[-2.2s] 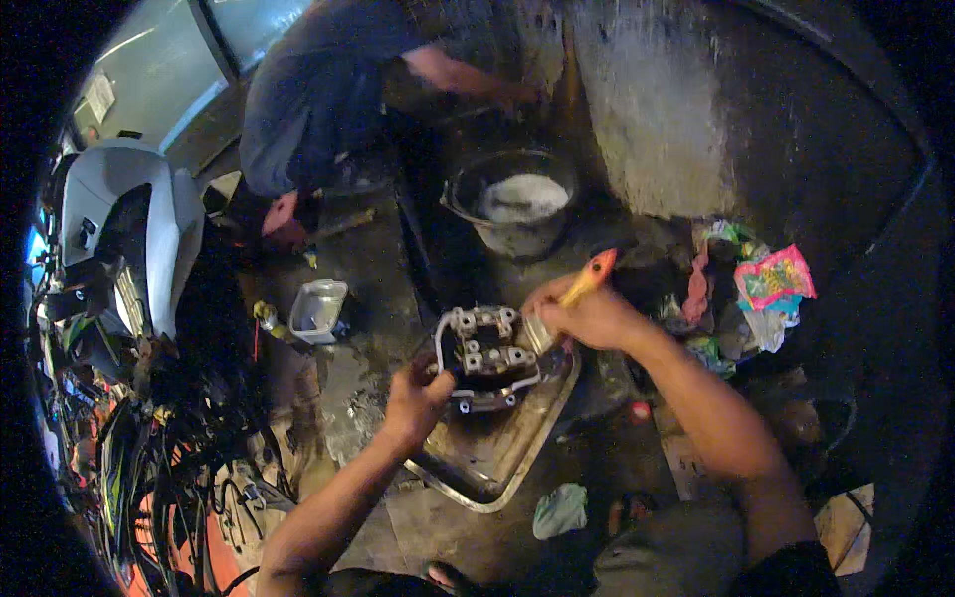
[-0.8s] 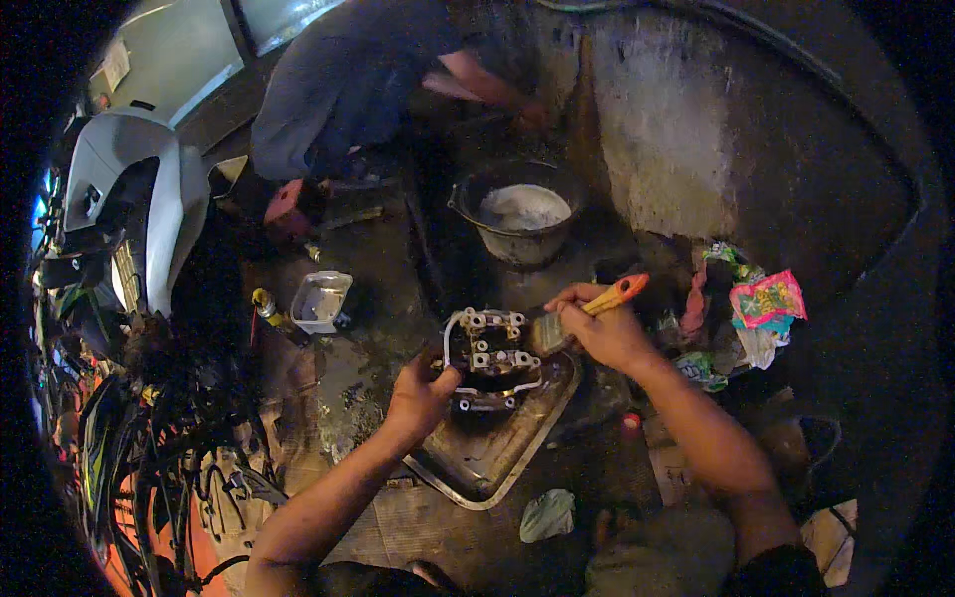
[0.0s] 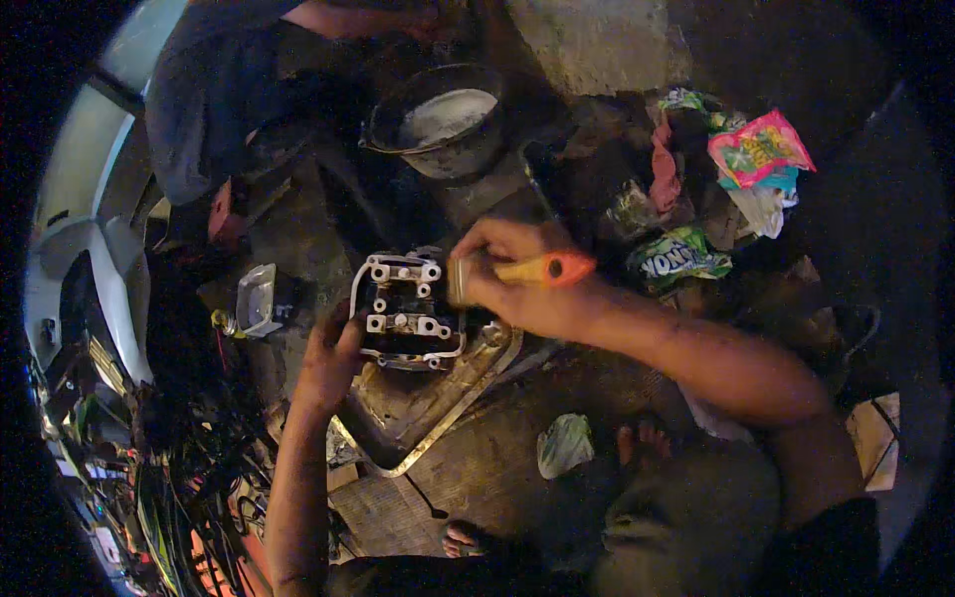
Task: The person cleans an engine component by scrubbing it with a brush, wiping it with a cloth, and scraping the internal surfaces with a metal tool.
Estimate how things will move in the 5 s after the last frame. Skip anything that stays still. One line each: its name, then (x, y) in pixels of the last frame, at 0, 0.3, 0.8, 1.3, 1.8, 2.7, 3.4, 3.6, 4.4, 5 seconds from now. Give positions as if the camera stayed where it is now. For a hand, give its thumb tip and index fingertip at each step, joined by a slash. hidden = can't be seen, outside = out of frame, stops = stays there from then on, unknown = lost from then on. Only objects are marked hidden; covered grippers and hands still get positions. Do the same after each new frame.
metal engine cylinder head: (406, 309) (403, 315) (395, 336) (415, 328) (415, 318) (421, 310) (414, 326) (409, 334) (420, 319) (402, 327)
paintbrush with orange-tipped wooden handle: (515, 272) (513, 290) (525, 311) (517, 297) (483, 294) (497, 275) (515, 276) (520, 297) (523, 297) (524, 353)
left hand: (363, 317)/(360, 306) (355, 324)/(345, 308) (351, 338)/(346, 323) (364, 305)/(357, 311) (365, 307)/(364, 314) (374, 303)/(369, 309) (357, 305)/(353, 307) (357, 315)/(343, 315) (357, 313)/(356, 315) (346, 342)/(348, 331)
right hand: (466, 274)/(464, 258) (467, 308)/(470, 282) (471, 329)/(464, 282) (478, 325)/(472, 291) (482, 311)/(478, 286) (491, 295)/(491, 279) (471, 312)/(464, 288) (474, 327)/(466, 307) (490, 319)/(487, 298) (518, 351)/(495, 312)

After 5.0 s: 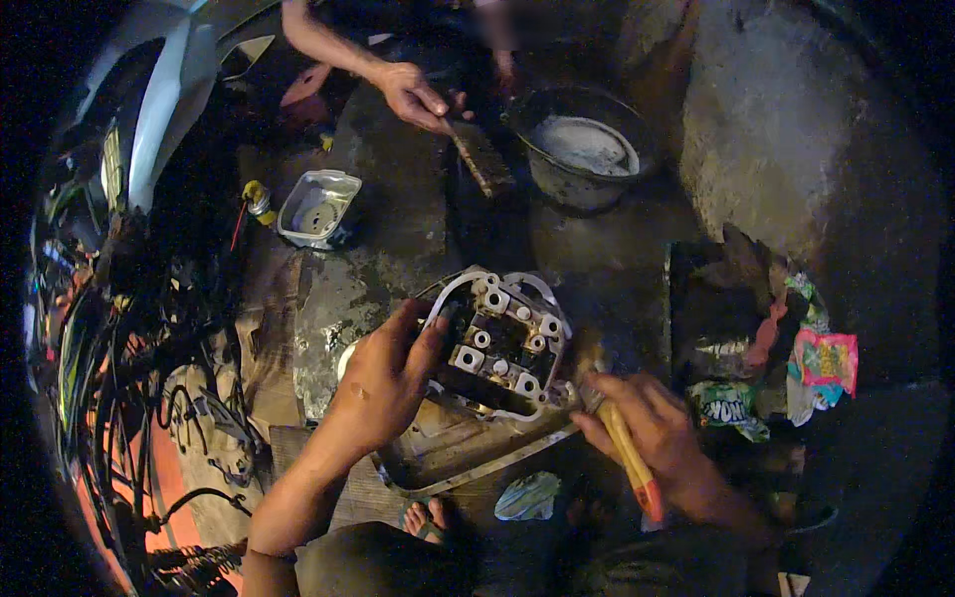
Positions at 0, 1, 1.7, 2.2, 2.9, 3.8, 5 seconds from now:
metal engine cylinder head: (500, 343) (454, 367) (460, 365) (412, 357) (422, 353) (416, 351) (392, 350)
paintbrush with orange-tipped wooden handle: (619, 436) (626, 277) stops
long dark wire brush: (475, 152) (475, 152) (492, 209) (542, 378) (557, 355) (604, 357) (448, 317)
large rectangular steel tray: (463, 413) (463, 413) (463, 413) (463, 413) (495, 382) (568, 364) (563, 369)
left hand: (435, 327)/(429, 310) (407, 352)/(383, 327) (411, 348)/(392, 322) (339, 343)/(341, 327) (352, 345)/(359, 337) (353, 347)/(353, 337) (430, 427)/(358, 306)
right hand: (589, 419)/(599, 381) (569, 314)/(533, 298) (510, 195)/(453, 161) (595, 417)/(578, 352) (636, 382)/(592, 349) (657, 399)/(624, 353) (437, 267)/(478, 251)

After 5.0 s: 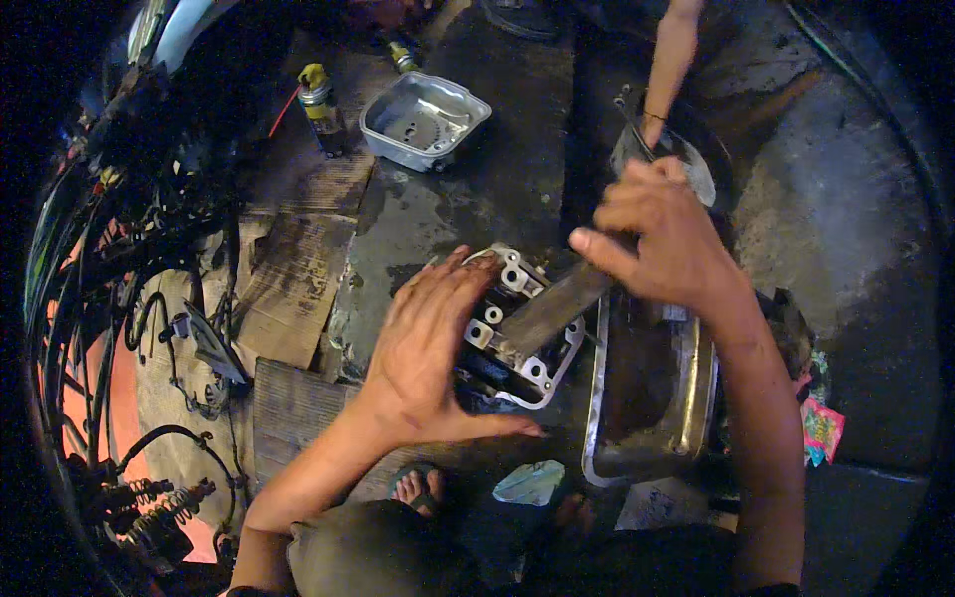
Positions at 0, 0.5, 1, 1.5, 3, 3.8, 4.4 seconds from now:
metal engine cylinder head: (515, 328) (513, 327) (530, 337) (529, 337) (527, 350) (528, 349) (518, 343)
long dark wire brush: (564, 301) (531, 331) (543, 301) (551, 273) (519, 331) (530, 323) (566, 347)
left hand: (526, 421)/(491, 265) (526, 398)/(491, 261) (558, 410)/(505, 269) (553, 380)/(466, 287) (565, 407)/(455, 313) (559, 399)/(477, 307) (548, 393)/(454, 293)
right hand: (585, 248)/(625, 247) (548, 260)/(559, 222) (551, 249)/(576, 197) (562, 226)/(585, 186) (531, 274)/(548, 233) (552, 271)/(564, 226) (586, 282)/(603, 238)

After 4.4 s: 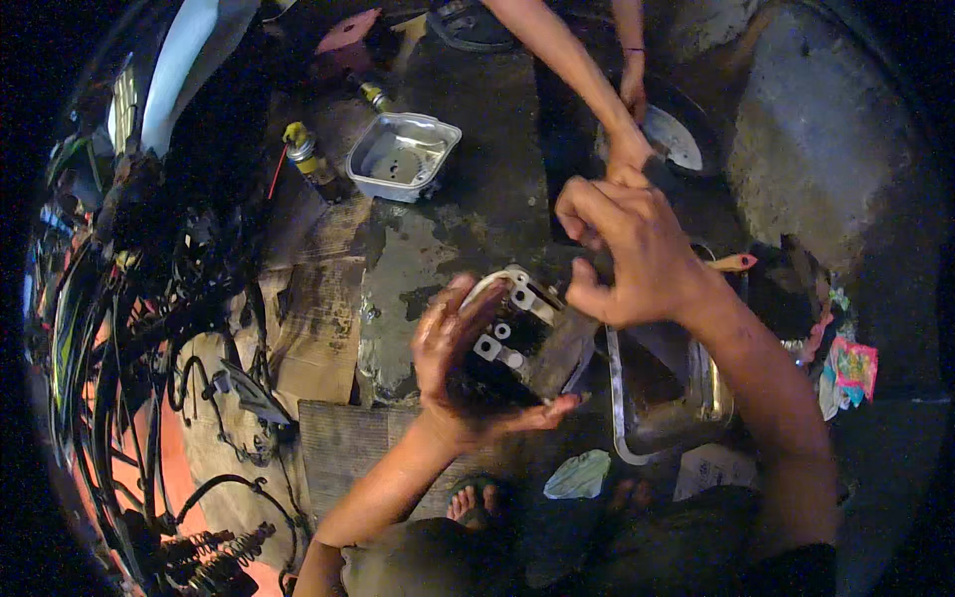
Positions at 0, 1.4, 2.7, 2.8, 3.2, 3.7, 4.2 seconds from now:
metal engine cylinder head: (519, 340) (496, 340) (510, 349) (511, 349) (494, 346) (498, 353) (504, 349)
long dark wire brush: (570, 336) (546, 310) (566, 296) (566, 302) (566, 308) (506, 288) (549, 260)
left hand: (564, 383)/(445, 306) (530, 402)/(485, 262) (530, 410)/(480, 265) (530, 410)/(482, 265) (518, 423)/(443, 271) (519, 415)/(473, 301) (514, 413)/(470, 308)
right hand: (576, 270)/(581, 226) (543, 234)/(555, 203) (553, 255)/(562, 227) (554, 258)/(562, 231) (555, 244)/(570, 206) (503, 230)/(506, 194) (549, 208)/(568, 178)

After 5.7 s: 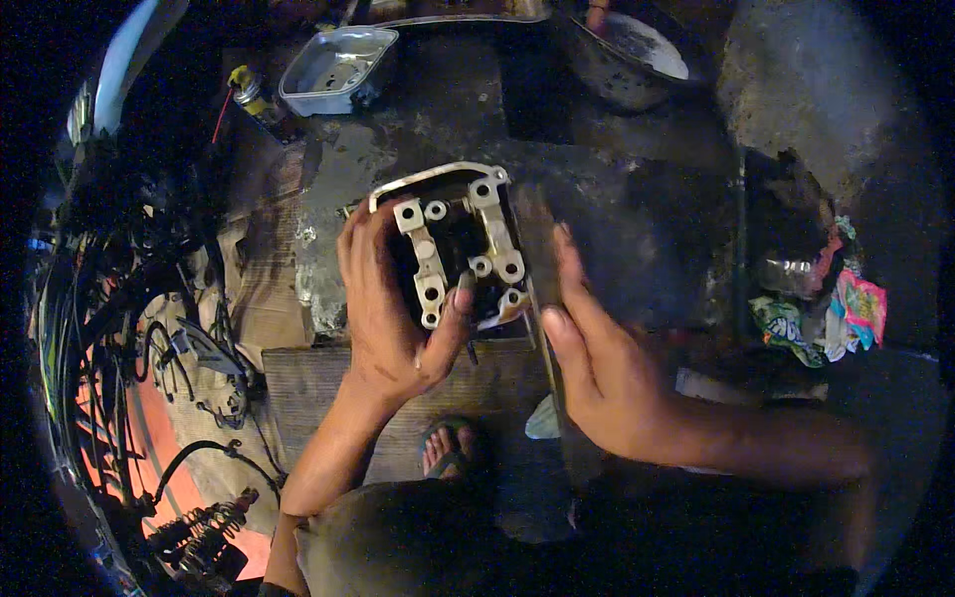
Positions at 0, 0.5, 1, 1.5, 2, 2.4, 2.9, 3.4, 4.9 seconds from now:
metal engine cylinder head: (452, 251) (442, 252) (409, 239) (406, 234) (408, 229) (413, 226) (410, 234) (417, 232) (421, 241)
long dark wire brush: (540, 269) (620, 266) (576, 233) (480, 193) (529, 109) (558, 112) (390, 249) (517, 250) (520, 63)
left hand: (454, 287)/(394, 209) (449, 287)/(400, 204) (412, 316)/(347, 175) (446, 304)/(327, 193) (444, 301)/(332, 187) (440, 313)/(350, 186) (437, 321)/(348, 198) (439, 319)/(350, 204) (424, 339)/(326, 222)
right hand: (550, 328)/(566, 238) (624, 361)/(637, 257) (621, 309)/(607, 221) (538, 244)/(508, 176) (573, 161)/(548, 102) (586, 127)/(602, 130) (428, 155)/(448, 141) (551, 184)/(600, 198) (606, 65)/(570, 88)

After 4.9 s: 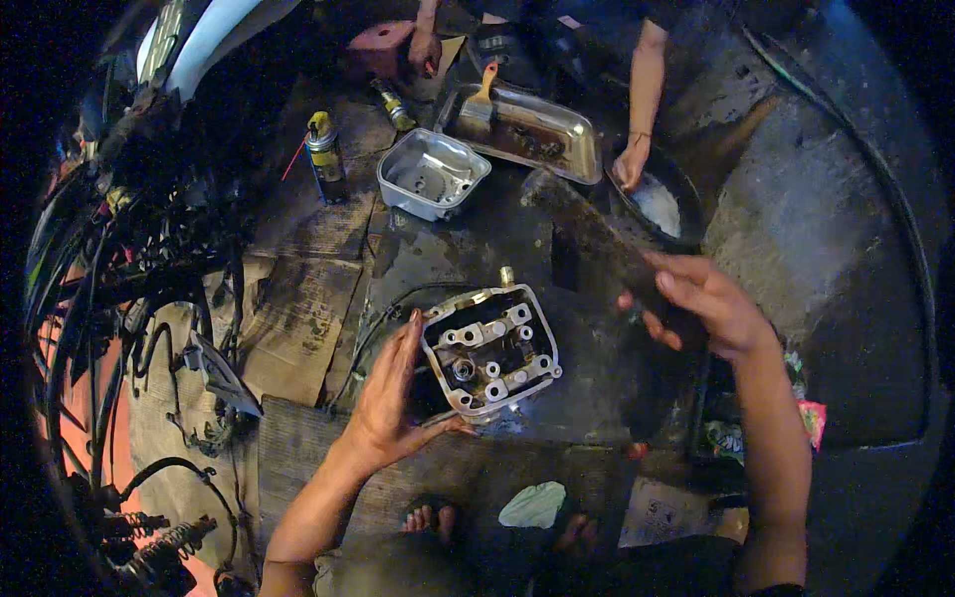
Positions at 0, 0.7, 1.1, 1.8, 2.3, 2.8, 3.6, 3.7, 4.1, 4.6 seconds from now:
metal engine cylinder head: (489, 352) (512, 340) (568, 335) (606, 341) (609, 344) (603, 345) (606, 350) (613, 351) (613, 353) (610, 358)
long dark wire brush: (604, 246) (591, 318) (666, 326) (634, 380) (627, 382) (622, 379) (630, 381) (620, 386) (627, 404) (622, 390)
left hand: (465, 427)/(419, 315) (470, 384)/(447, 324) (535, 313)/(555, 262) (581, 336)/(612, 313) (567, 330)/(608, 298) (567, 340)/(608, 308) (576, 342)/(613, 290) (577, 342)/(615, 290) (578, 351)/(616, 295) (574, 356)/(613, 303)
right hand: (663, 272)/(626, 268) (629, 382)/(616, 334) (689, 402)/(693, 341) (668, 447)/(666, 401) (675, 452)/(666, 406) (658, 465)/(647, 421) (678, 426)/(657, 393) (659, 448)/(646, 406) (652, 459)/(654, 412) (646, 461)/(640, 416)

